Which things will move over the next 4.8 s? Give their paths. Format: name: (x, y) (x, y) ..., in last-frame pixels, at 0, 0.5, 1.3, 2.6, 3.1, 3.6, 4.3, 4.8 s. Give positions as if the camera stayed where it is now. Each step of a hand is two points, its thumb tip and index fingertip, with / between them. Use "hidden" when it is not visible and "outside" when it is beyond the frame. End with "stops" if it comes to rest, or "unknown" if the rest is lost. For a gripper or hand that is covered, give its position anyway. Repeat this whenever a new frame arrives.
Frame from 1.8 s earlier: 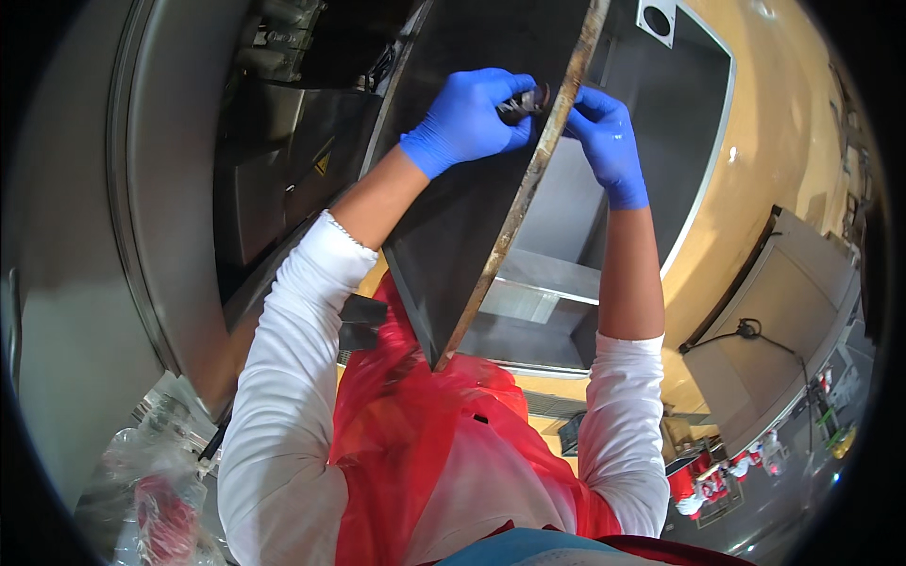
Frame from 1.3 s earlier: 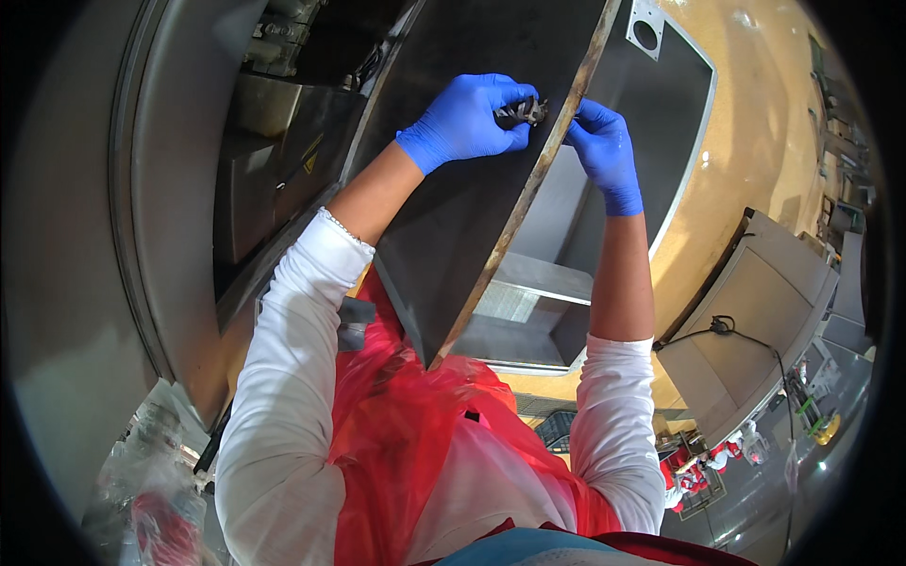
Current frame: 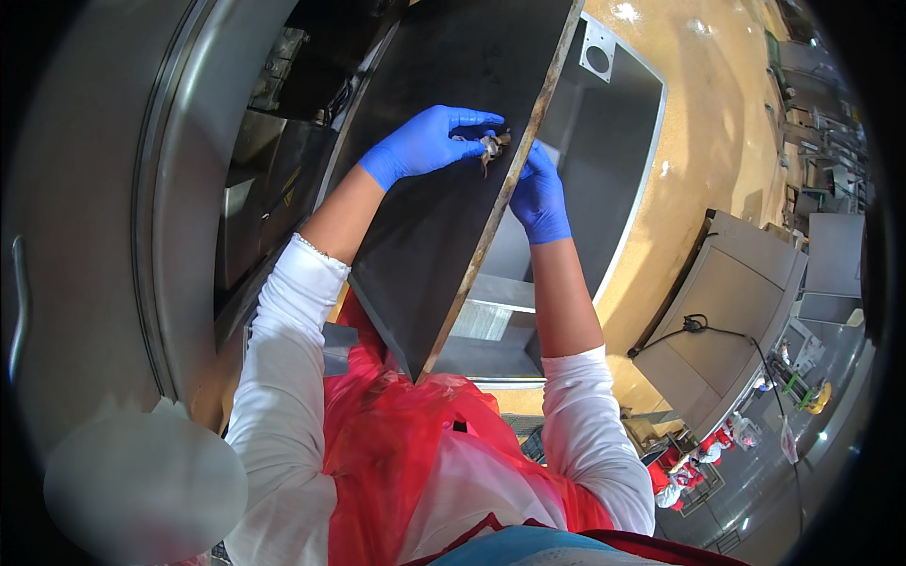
stainless steel cabinet door: (446, 184) (449, 183) (447, 193) (468, 112) (449, 173) (451, 190) (444, 187) (452, 173)
left hand: (484, 145)/(500, 122) (486, 146)/(503, 126) (481, 146)/(497, 125) (470, 153)/(481, 128) (485, 145)/(490, 127) (501, 151)/(496, 140) (483, 149)/(488, 130) (464, 141)/(482, 115)
right hand: (522, 143)/(512, 132) (519, 152)/(511, 138) (516, 146)/(512, 136) (491, 157)/(486, 138) (496, 146)/(488, 133) (511, 155)/(503, 133) (501, 150)/(495, 136) (488, 145)/(487, 128)

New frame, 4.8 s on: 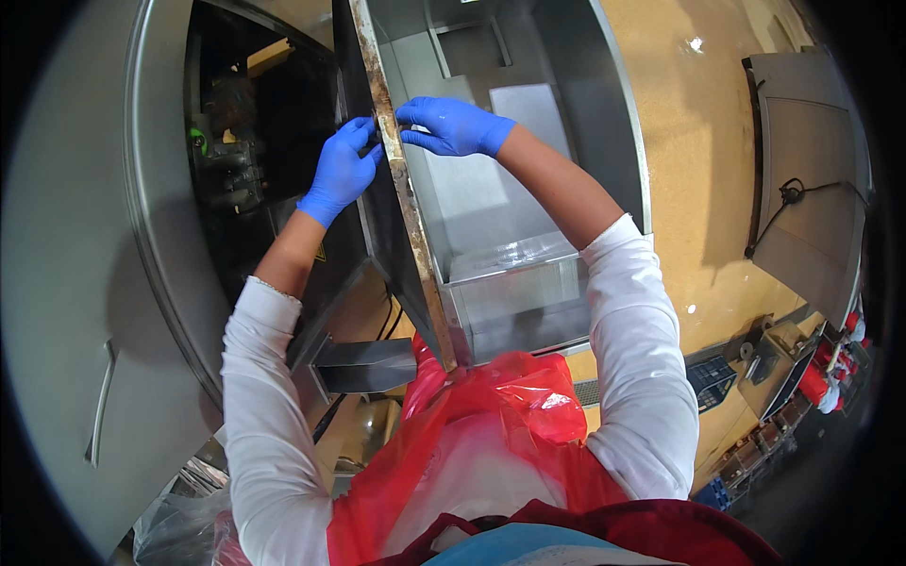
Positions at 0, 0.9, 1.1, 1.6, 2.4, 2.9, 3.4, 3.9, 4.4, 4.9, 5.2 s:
stainless steel cabinet door: (389, 177) (381, 179) (383, 178) (387, 171) (345, 197) (292, 205) (286, 207) (278, 214) (275, 213) (278, 213) (283, 219)
left hand: (381, 146)/(380, 117) (419, 203)/(376, 164) (419, 201)/(365, 155) (417, 183)/(380, 121) (354, 178)/(334, 132) (250, 279)/(176, 281) (245, 288)/(187, 274) (228, 323)/(189, 282) (230, 322)/(189, 284) (244, 309)/(197, 276) (247, 304)/(194, 278)
right hand: (403, 135)/(397, 122) (396, 133)/(390, 118) (400, 130)/(386, 112) (401, 130)/(394, 121) (348, 132)/(342, 139) (257, 158)/(265, 165) (239, 163)/(250, 168) (227, 172)/(237, 170) (239, 166)/(235, 161) (244, 163)/(238, 157) (252, 162)/(247, 155)

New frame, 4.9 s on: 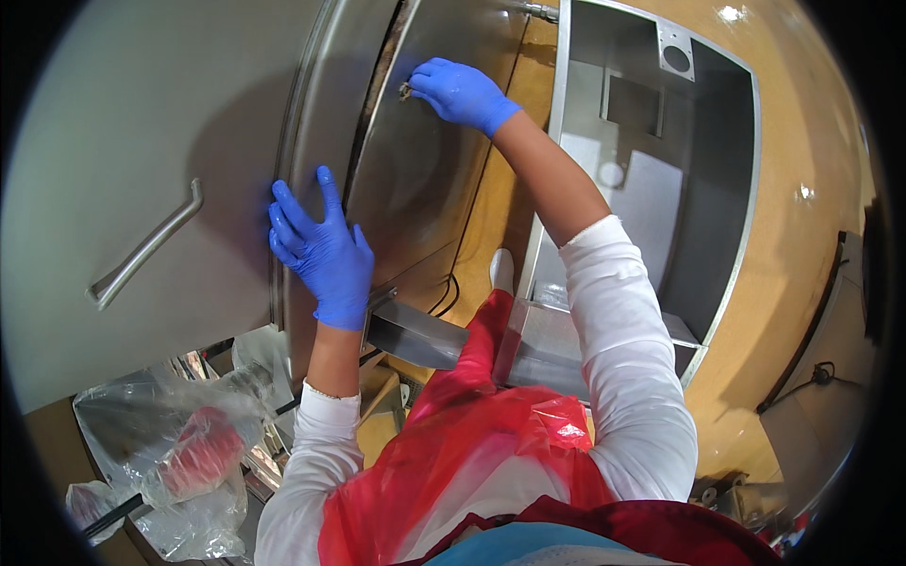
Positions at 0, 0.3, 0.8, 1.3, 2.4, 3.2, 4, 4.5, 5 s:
stainless steel cabinet door: (425, 156) (428, 164) (420, 180) (416, 175) (492, 205) (516, 199) (540, 208) (552, 210) (549, 211)
left hand: (349, 225)/(325, 169) (356, 223)/(322, 169) (352, 220)/(315, 167) (349, 211)/(308, 161) (348, 84)/(348, 72) (492, 120)/(500, 95) (561, 151)/(568, 128) (575, 156)/(577, 128) (585, 152)/(588, 131)
right hand: (416, 93)/(413, 85) (428, 96)/(425, 88) (418, 95)/(408, 86) (417, 91)/(413, 89) (516, 119)/(511, 114) (553, 135)/(552, 125) (592, 153)/(586, 135) (614, 164)/(610, 143) (616, 164)/(612, 146)

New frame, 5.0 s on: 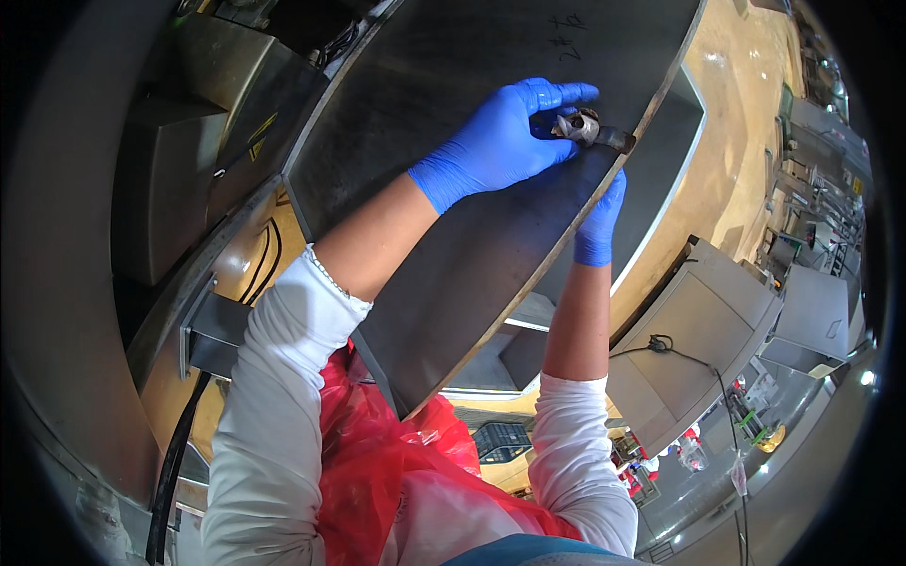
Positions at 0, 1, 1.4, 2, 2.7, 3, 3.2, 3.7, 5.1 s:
stainless steel cabinet door: (474, 191) (476, 187) (472, 198) (332, 97) (288, 117) (290, 120) (288, 120) (369, 154) (288, 107)
left hand: (579, 141)/(596, 117) (594, 169)/(594, 121) (577, 160)/(585, 99) unknown
right hand: (581, 156)/(583, 133) (576, 158)/(590, 125) (559, 126)/(570, 100) outside outside outside outside outside outside

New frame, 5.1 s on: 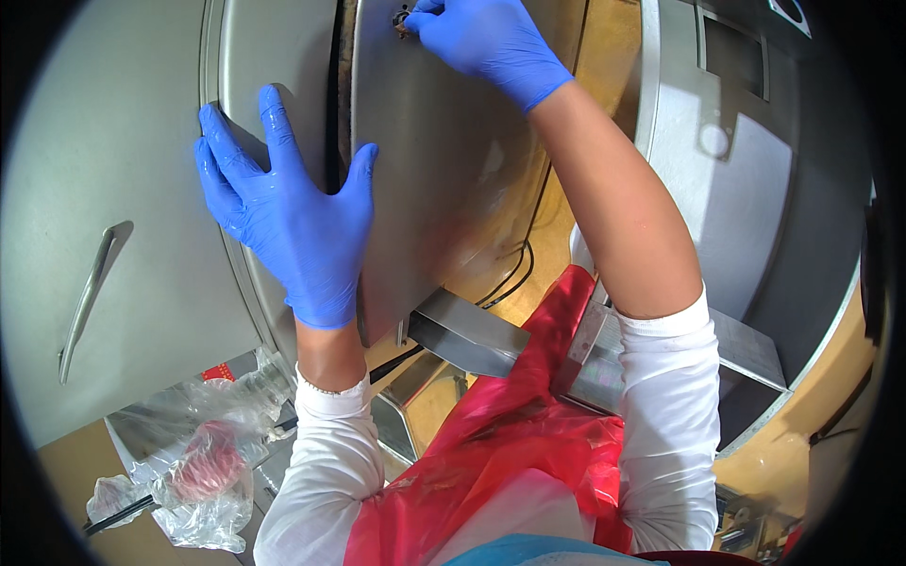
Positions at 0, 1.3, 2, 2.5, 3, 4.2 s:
stainless steel cabinet door: (446, 149) (409, 153) (420, 141) (418, 141) (431, 141) (451, 144)
left hand: (360, 148)/(279, 86) (330, 198)/(226, 120) (346, 202)/(234, 118) (348, 199)/(236, 116) (346, 173)/(263, 109) (427, 78)/(407, 28)
right hand: (418, 11)/(431, 16) (401, 19)/(400, 24) (433, 19)/(435, 23) (427, 17)/(432, 22) (450, 20)/(452, 21) (492, 21)/(490, 21)

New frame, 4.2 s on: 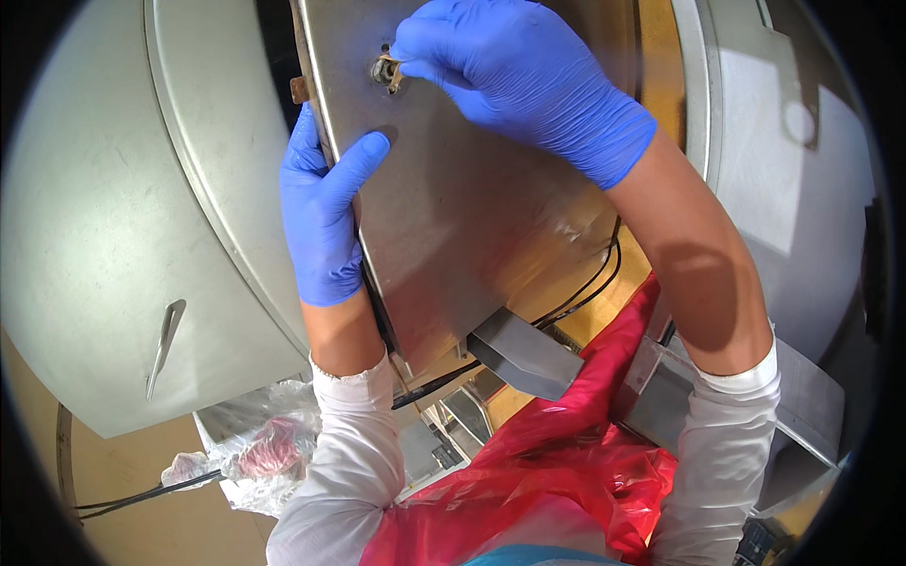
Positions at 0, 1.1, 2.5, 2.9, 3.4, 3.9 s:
stainless steel cabinet door: (467, 177) (454, 161) (471, 163) (466, 147) stops
left hand: (385, 139)/(358, 83) (337, 204)/(327, 192) (316, 15)/outside (332, 93)/(337, 69) (331, 87)/(337, 61) (381, 112)/(340, 78)
right hand: (422, 55)/(424, 53) (367, 71)/(376, 66) (380, 73)/(347, 73) (379, 76)/(358, 76) (384, 58)/(359, 71) (384, 67)/(355, 71)

